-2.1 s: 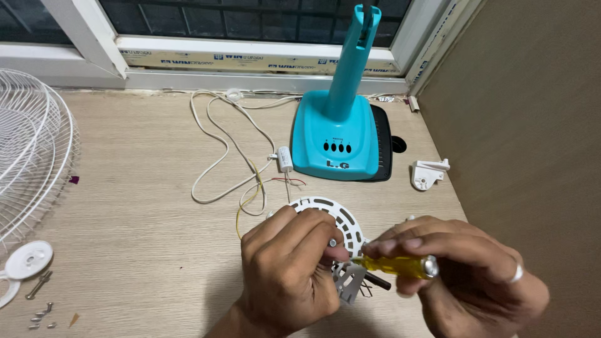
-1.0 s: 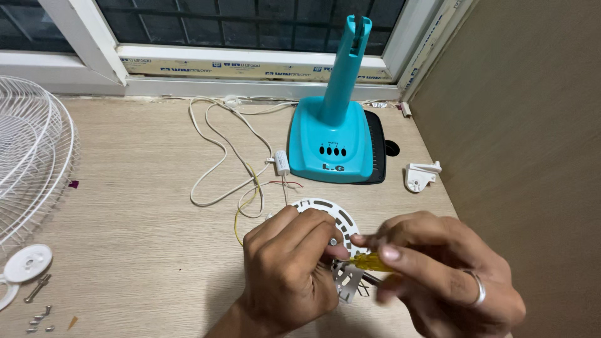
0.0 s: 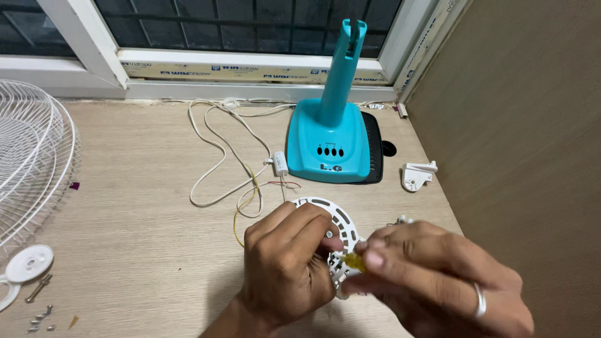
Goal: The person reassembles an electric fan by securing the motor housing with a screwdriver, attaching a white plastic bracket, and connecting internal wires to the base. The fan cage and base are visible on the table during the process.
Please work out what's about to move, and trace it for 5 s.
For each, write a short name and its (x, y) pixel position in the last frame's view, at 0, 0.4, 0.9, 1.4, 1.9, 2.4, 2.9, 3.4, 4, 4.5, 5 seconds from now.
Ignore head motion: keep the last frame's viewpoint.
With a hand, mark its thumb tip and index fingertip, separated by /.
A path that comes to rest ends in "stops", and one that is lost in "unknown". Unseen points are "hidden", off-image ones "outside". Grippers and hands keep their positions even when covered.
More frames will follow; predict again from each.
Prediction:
yellow screwdriver: (355, 261) (371, 257) (359, 259) (367, 246) (359, 252) (354, 247) (368, 224) (423, 206) (405, 222) (381, 215) (384, 212)
left hand: (322, 234)/(327, 238) (324, 247)/(331, 237) (326, 240)/(329, 235) (333, 245)/(329, 234) (342, 243)/(330, 238) (314, 240)/(323, 226) (317, 229)/(327, 224) (333, 235)/(345, 230) (328, 209)/(321, 227) (325, 217)/(321, 223) (320, 220)/(318, 228)
right hand: (356, 284)/(371, 251) (367, 272)/(377, 236) (397, 257)/(377, 250) (371, 251)/(375, 225) (351, 260)/(376, 244) (357, 253)/(362, 228) (358, 224)/(373, 203) (436, 189)/(460, 162) (410, 211)/(424, 182) (369, 224)/(389, 183) (363, 222)/(389, 179)

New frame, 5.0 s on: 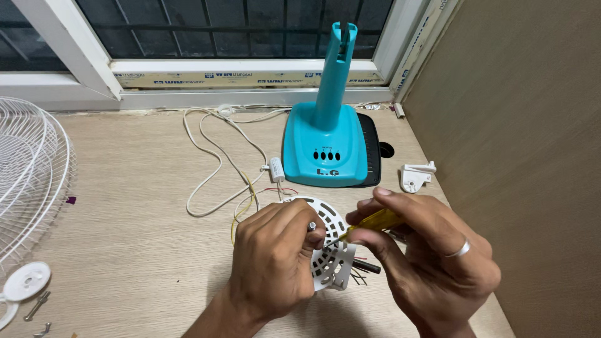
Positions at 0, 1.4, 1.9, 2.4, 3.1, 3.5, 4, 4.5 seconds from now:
yellow screwdriver: (374, 222) (369, 248) (376, 241) (382, 236) (365, 241) (371, 251) (372, 255) (354, 257)
left hand: (312, 230)/(310, 237) (317, 244)/(316, 240) (322, 257)/(322, 240) (311, 258)/(314, 245) (327, 258)/(320, 245) (310, 259)/(319, 248) (312, 262)/(321, 252) (326, 256)/(321, 247)
right hand: (353, 232)/(378, 188) (377, 252)/(354, 265) (364, 201)/(328, 225) (421, 216)/(380, 194) (353, 251)/(360, 222) (372, 275)/(373, 206) (362, 258)/(378, 235) (373, 251)/(367, 243)

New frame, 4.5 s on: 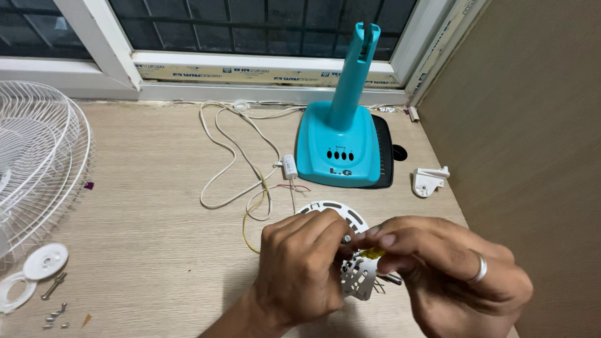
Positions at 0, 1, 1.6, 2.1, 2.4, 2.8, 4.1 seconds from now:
yellow screwdriver: (374, 253) (475, 251) (504, 332) outside (358, 306) (328, 324) outside
white fan motor housing: (338, 248) (340, 275) (361, 308) stops
left hand: (343, 252)/(338, 242) (340, 242)/(336, 228) (264, 249)/(273, 241) (299, 266)/(296, 256) (281, 266)/(277, 255) (167, 240)/(166, 225) (237, 226)/(233, 223)
right hand: (392, 248)/(389, 239) (507, 231)/(515, 225) (448, 267)/(460, 278) (406, 294)/(361, 267) (333, 288)/(322, 265) (309, 317)/(303, 290) (310, 336)/(307, 309)

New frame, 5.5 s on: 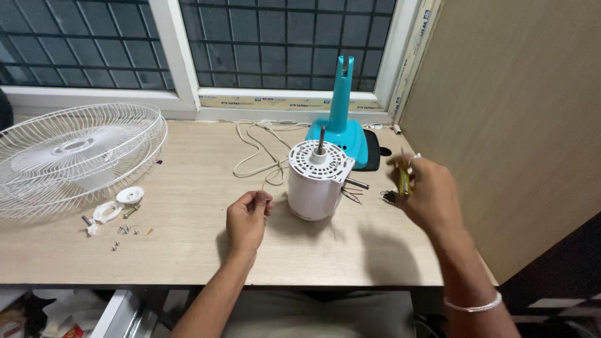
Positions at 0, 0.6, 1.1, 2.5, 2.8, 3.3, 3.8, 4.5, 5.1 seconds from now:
yellow screwdriver: (404, 178) (372, 214) (363, 213) stops
white fan motor housing: (316, 180) (316, 180) (316, 180) (310, 179) (300, 191) (285, 182) (283, 178) (283, 176) (279, 184)
left hand: (264, 191)/(272, 198) (256, 184)/(267, 204) (276, 196)/(271, 193) (300, 174)/(293, 161) (295, 212)/(282, 165) (284, 216)/(268, 164) (283, 209)/(261, 162) (282, 212)/(259, 157) (282, 181)/(277, 154)
right hand: (397, 189)/(390, 164) (372, 212)/(367, 202) (369, 205)/(372, 194) (362, 177)/(346, 187) (340, 177)/(329, 187) (314, 162)/(310, 175) (325, 182)/(325, 179) (321, 183)/(319, 189) (297, 203)/(293, 209)

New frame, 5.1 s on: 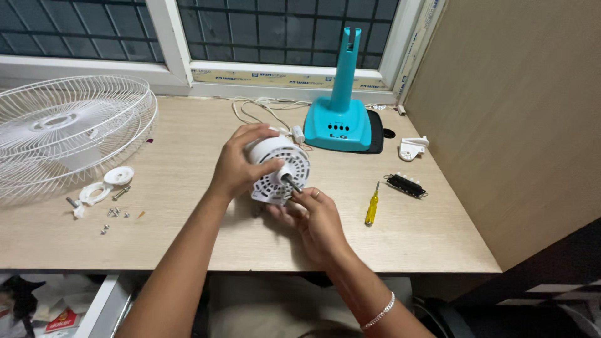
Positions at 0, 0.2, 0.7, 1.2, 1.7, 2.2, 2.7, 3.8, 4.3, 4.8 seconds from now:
yellow screwdriver: (372, 206) (372, 206) (372, 206) (372, 206) (372, 206) (372, 206) (372, 206) (372, 206) (372, 206) (357, 199)
small silver screw: hidden hidden (311, 197) (306, 185) (301, 173) stops
left hand: (282, 164)/(277, 135) (291, 166)/(291, 138) (288, 156)/(286, 133) (279, 150)/(284, 135) stops
right hand: (298, 188)/(293, 194) (297, 196)/(286, 199) (310, 197)/(312, 196) (313, 174)/(310, 170) (304, 177)/(306, 173) (302, 175)/(318, 168) (301, 172)/(322, 164) (299, 170)/(320, 157) (319, 181)/(321, 172) (358, 212)/(370, 199)

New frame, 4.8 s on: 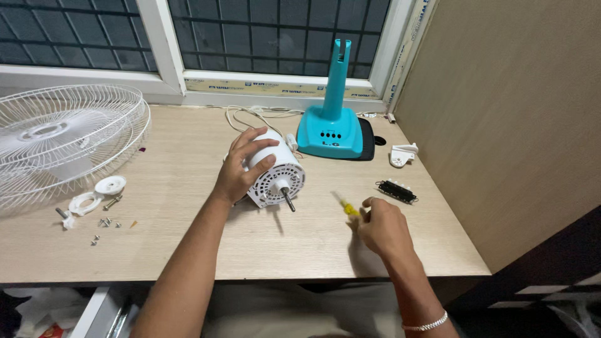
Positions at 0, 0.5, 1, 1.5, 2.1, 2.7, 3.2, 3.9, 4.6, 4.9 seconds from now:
yellow screwdriver: (349, 208) (322, 196) (314, 205) (312, 204) (309, 199) (310, 199) (311, 200) (316, 205) (311, 203) (307, 196)
right hand: (351, 220)/(363, 208) (319, 208)/(324, 207) (313, 211)/(318, 211) (310, 210)/(317, 208) (308, 202)/(310, 197) (306, 200)/(310, 196) (302, 199)/(313, 195) (307, 196)/(313, 204) (298, 201)/(312, 192) (305, 199)/(310, 200)

